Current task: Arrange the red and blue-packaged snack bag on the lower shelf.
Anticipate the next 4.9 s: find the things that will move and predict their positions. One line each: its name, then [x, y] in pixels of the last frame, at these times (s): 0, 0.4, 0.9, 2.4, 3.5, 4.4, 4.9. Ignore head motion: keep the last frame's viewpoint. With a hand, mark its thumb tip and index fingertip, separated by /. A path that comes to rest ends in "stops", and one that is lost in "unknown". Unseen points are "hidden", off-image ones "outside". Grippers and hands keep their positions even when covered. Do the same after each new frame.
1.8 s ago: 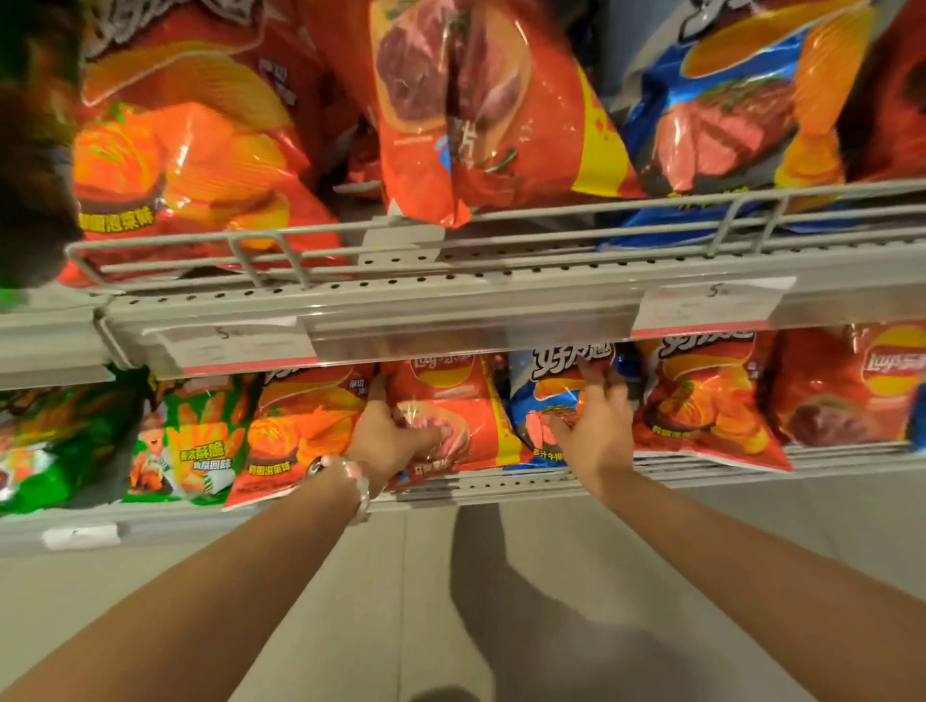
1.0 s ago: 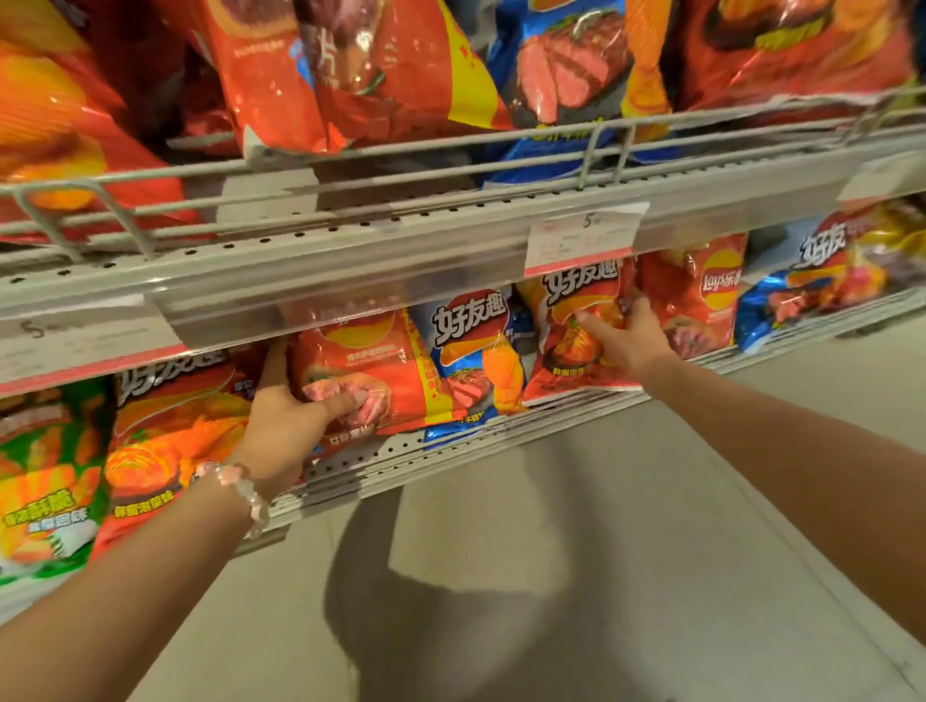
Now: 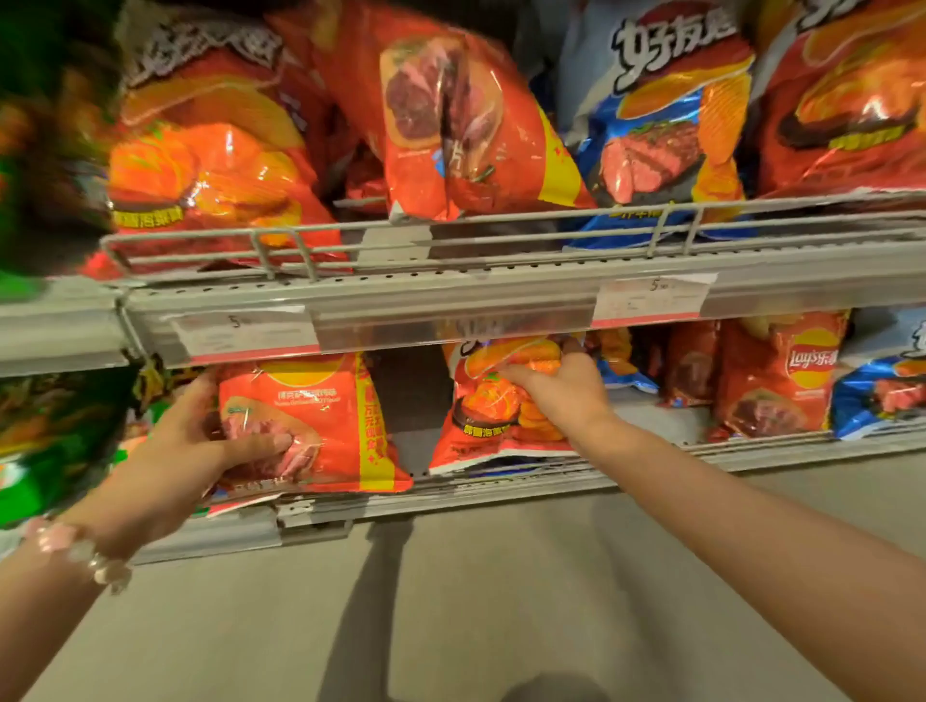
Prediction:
red Lay's chip bag: [307, 423] [291, 431] [375, 425] [712, 379] [666, 394] [609, 416] [639, 419]
orange-red kimchi chip bag: [506, 398] [443, 404] [469, 413] [446, 411] stops
blue steak chip bag: [886, 376] [886, 376] [886, 376] outside outside [758, 360] [824, 341]
left hand: [285, 446]/[269, 379] [260, 452]/[266, 389] [353, 454]/[341, 400] [706, 386]/[679, 374] [671, 398]/[621, 371] [619, 419]/[565, 396] [652, 428]/[596, 400]
right hand: [497, 366]/[525, 368] [431, 390]/[477, 371] [455, 346]/[469, 342] [866, 348]/[902, 328] [888, 374]/outside [631, 369]/[674, 345] [656, 367]/[672, 351]

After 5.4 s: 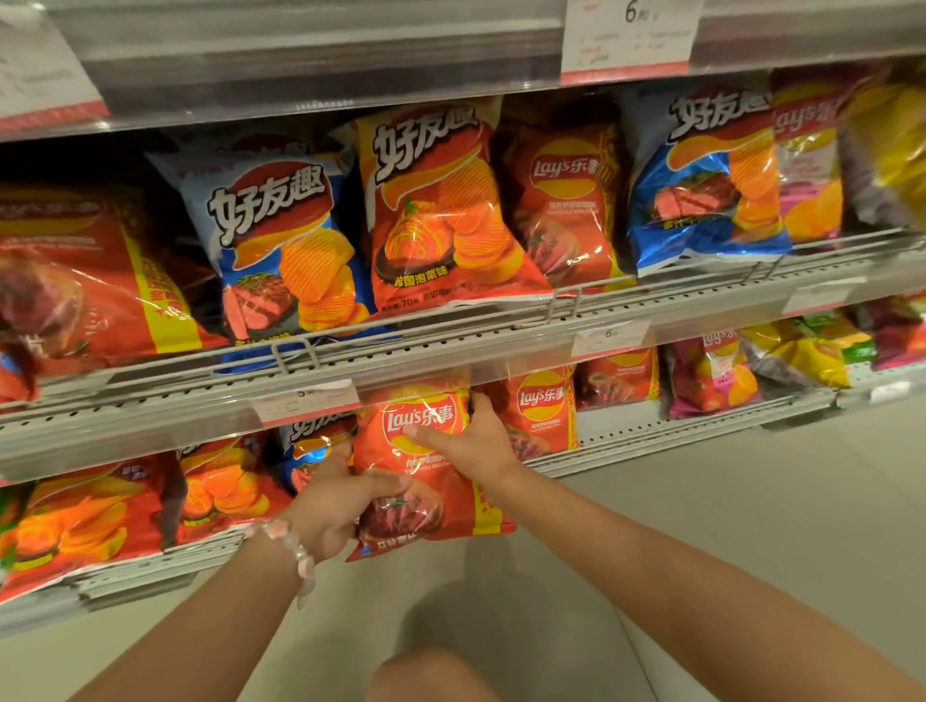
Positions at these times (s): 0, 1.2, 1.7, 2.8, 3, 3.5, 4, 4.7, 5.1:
red Lay's chip bag: [424, 466] [636, 382] [625, 392] stops
orange-red kimchi chip bag: [441, 210] [441, 210] [441, 210] [452, 228] [457, 233] [413, 247] [292, 279] [265, 296] [273, 291]
blue steak chip bag: [709, 174] [709, 174] [709, 174] [694, 186] [692, 185] [657, 185] [452, 229] [464, 240] [464, 240]
red Lay's chip bag: [80, 290] [80, 290] [80, 290] [80, 290] [80, 290] [80, 290] [80, 290] [80, 290] [60, 279]
left hand: [416, 480]/[395, 445] [420, 391]/[440, 311] [411, 389]/[440, 307] [481, 254]/[374, 212] [475, 243]/[380, 212] [407, 233]/[332, 210] [257, 297]/[189, 257] [200, 322]/[155, 282] [26, 278]/outside
right hand: [404, 428]/[454, 396] [634, 363]/[657, 347] [629, 409]/[649, 382] [684, 198]/[752, 151] [688, 193]/[727, 173] [666, 166]/[703, 167] [445, 218]/[491, 211] [221, 316]/[317, 226] [229, 289]/[274, 257]

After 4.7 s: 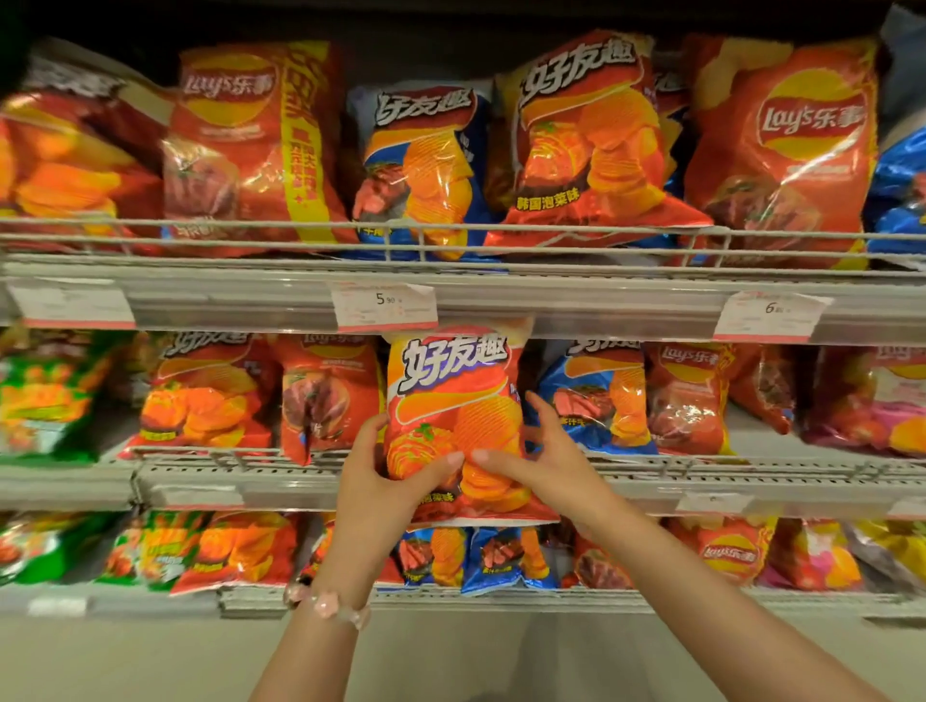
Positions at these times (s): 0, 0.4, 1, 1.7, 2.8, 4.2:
orange-red kimchi chip bag: [460, 423] [463, 420] [481, 420] [346, 386] [307, 376] [307, 376]
red Lay's chip bag: [330, 394] [336, 384] [327, 386] [189, 431] [395, 448] [782, 400]
left hand: [461, 460]/[413, 413] [356, 405]/[310, 390] [329, 389]/[300, 372] [169, 461]/[134, 436] [397, 530]/[364, 410] [546, 433]/[611, 374]
right hand: [474, 460]/[510, 385] [478, 441]/[485, 406] [491, 436]/[513, 407] [346, 379]/[375, 365] [395, 427]/[440, 387] [810, 375]/[818, 355]

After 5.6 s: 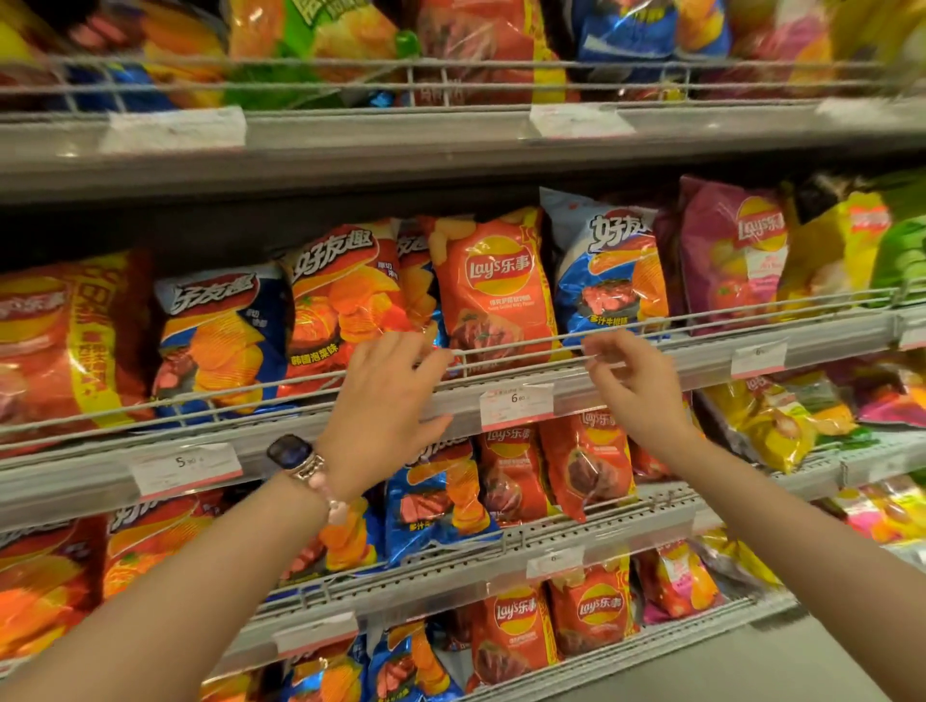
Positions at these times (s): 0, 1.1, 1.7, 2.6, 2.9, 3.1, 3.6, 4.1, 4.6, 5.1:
orange-red kimchi chip bag: [347, 301] [347, 301] [351, 297] [151, 289] [142, 292] [158, 288] [197, 289] [221, 293] [220, 291] [107, 303]
blue steak chip bag: [608, 268] [621, 247] [545, 264] [329, 283] [334, 300] [319, 298] [327, 280] stops
red Lay's chip bag: [65, 347] [65, 347] [65, 347] [65, 347] [65, 347] [65, 347] [65, 347] [84, 339] [26, 293] outside
left hand: [444, 420]/[440, 358] [435, 393]/[423, 277] [390, 315]/[281, 286] [162, 315]/[22, 238] [161, 326]/[14, 261] [178, 325]/[35, 258] [164, 328]/[77, 260] [114, 360]/outside [31, 307]/outside outside
right hand: [593, 363]/[579, 347] [616, 246]/[660, 225] [537, 264]/[594, 227] [315, 283]/[373, 253] [320, 320]/[383, 286] [305, 278]/[367, 237] [170, 295]/[249, 217] [187, 293]/[266, 220] [184, 290]/[257, 213] [37, 308]/[140, 232]

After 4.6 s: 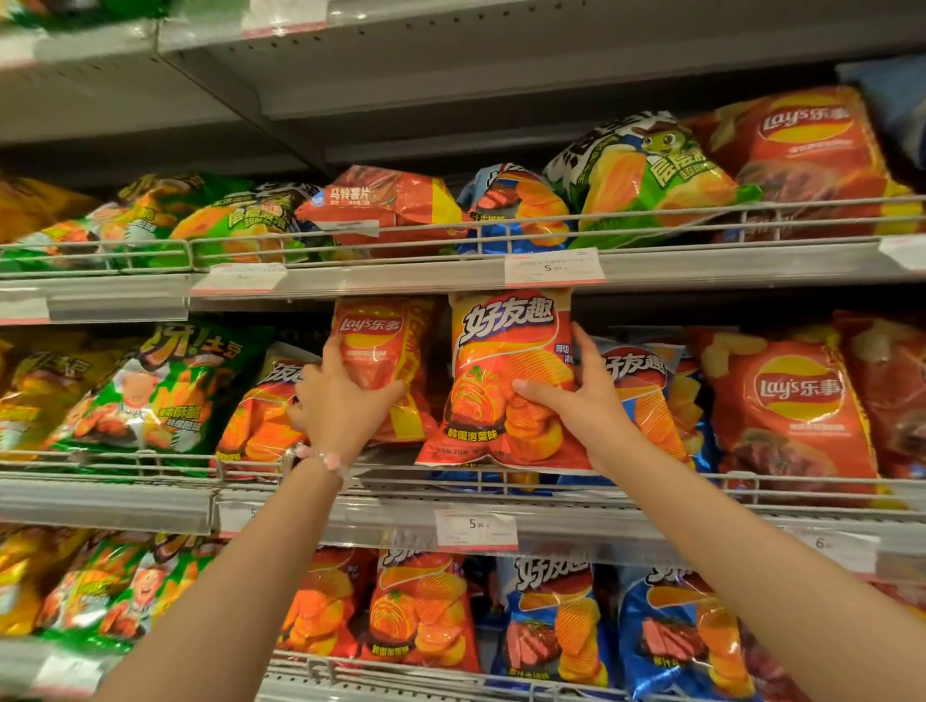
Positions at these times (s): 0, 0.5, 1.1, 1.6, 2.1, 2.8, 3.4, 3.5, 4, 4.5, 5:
orange-red kimchi chip bag: [509, 379] [421, 377] [424, 403] [389, 407] [389, 407] [389, 407] [389, 407] [389, 407] [389, 407] hidden hidden
red Lay's chip bag: [379, 365] [275, 388] [345, 392] [576, 401] [819, 380] outside [919, 394] outside stops
blue steak chip bag: [894, 109] [894, 109] [894, 109] [894, 109] [894, 109] [894, 109] [894, 109] [894, 109] [894, 109] [894, 109] outside
left hand: [402, 379]/[334, 334] [285, 404]/[212, 357] [371, 423]/[298, 368] [603, 490]/[527, 367] [727, 522]/[698, 381] [735, 527]/[690, 386] [740, 525]/[691, 391] [765, 521]/[719, 398] [797, 292]/[803, 155] [920, 168]/[841, 99] [876, 173]/[794, 109]
right hand: [514, 382]/[564, 322] [408, 381]/[469, 329] [415, 355]/[439, 354] [561, 396]/[601, 363] [833, 362]/[840, 346] outside outside outside [824, 284]/[842, 221] [923, 145]/[902, 122] outside

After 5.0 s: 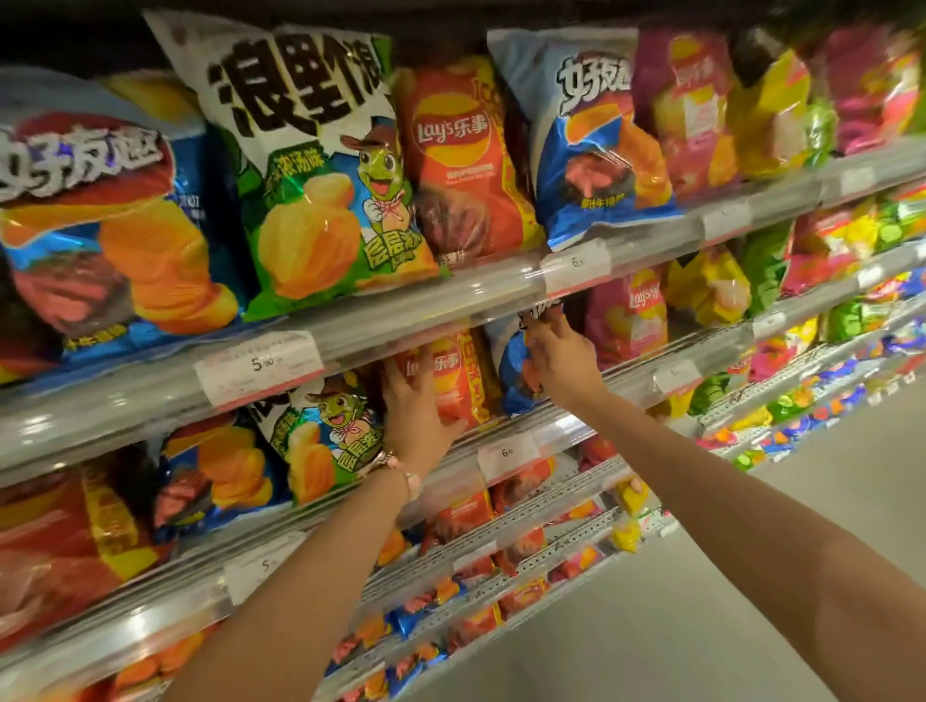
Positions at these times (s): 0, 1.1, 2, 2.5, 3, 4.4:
blue steak chip bag: [524, 355] [530, 350] [509, 384] [451, 405] [323, 427] [316, 436]
green corn snack bag: [321, 431] [321, 431] [332, 433] [265, 460] [175, 499] [211, 494]
left hand: [471, 419]/[426, 339] [461, 384]/[384, 366] [375, 423]/[263, 436] [299, 451]/[192, 440] [208, 496]/[83, 484] [147, 539]/[76, 512]
right hand: [532, 348]/[526, 315] [538, 342]/[530, 320] [516, 388]/[518, 369] [450, 409]/[467, 385] [330, 411]/[355, 396] [214, 499]/[239, 440]

